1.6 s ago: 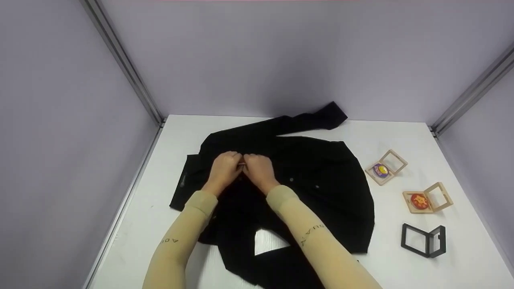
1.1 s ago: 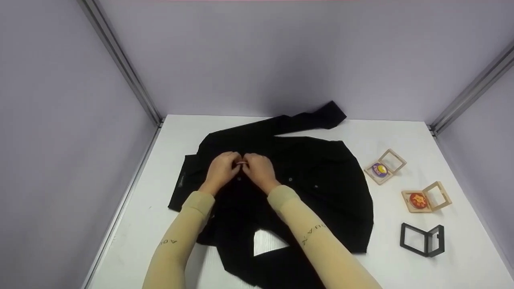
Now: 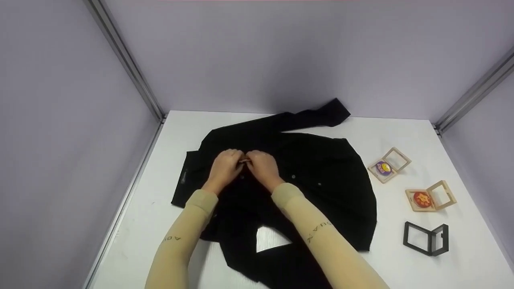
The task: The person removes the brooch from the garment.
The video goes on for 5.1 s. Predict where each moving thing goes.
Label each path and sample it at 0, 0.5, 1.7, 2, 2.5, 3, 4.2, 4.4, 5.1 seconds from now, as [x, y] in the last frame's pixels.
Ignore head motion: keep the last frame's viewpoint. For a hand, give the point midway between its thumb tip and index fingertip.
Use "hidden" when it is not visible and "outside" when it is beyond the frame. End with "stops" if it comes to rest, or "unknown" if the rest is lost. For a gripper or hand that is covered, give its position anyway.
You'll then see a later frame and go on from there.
round white brooch with red flower: [245, 161] [247, 156] [257, 152] [257, 153] [258, 155] [260, 157] [262, 159] stops
left hand: [240, 160] [243, 155] [251, 152] [253, 153] [254, 153] [256, 154] [257, 157] stops
right hand: [246, 160] [247, 155] [259, 152] [259, 153] [259, 154] [261, 156] [263, 158] [264, 159] [267, 157]

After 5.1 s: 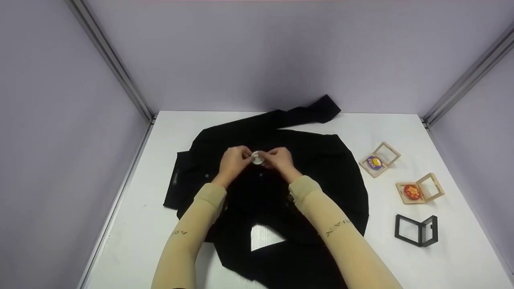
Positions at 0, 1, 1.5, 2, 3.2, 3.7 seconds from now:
round white brooch with red flower: [258, 157] [260, 156] [267, 159] [272, 158] [286, 159] [297, 160]
left hand: [252, 156] [253, 156] [262, 160] [269, 160] [284, 160] [293, 161]
right hand: [259, 155] [265, 154] [271, 154] [276, 153] [292, 157] [302, 159]

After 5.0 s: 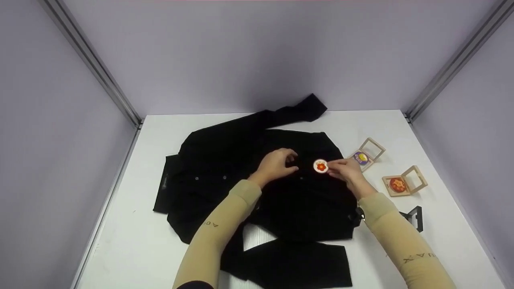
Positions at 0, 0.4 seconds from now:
round white brooch with red flower: [320, 166] [332, 170]
right hand: [325, 164] [336, 168]

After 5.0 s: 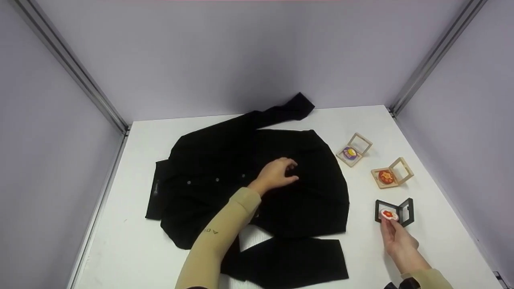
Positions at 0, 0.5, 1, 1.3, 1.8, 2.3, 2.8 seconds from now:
left hand: [296, 172] [294, 171] [290, 172] [286, 171] [281, 169] unknown
right hand: [389, 218] [391, 219] [386, 215] [374, 204] [356, 188] [342, 178] [325, 177]

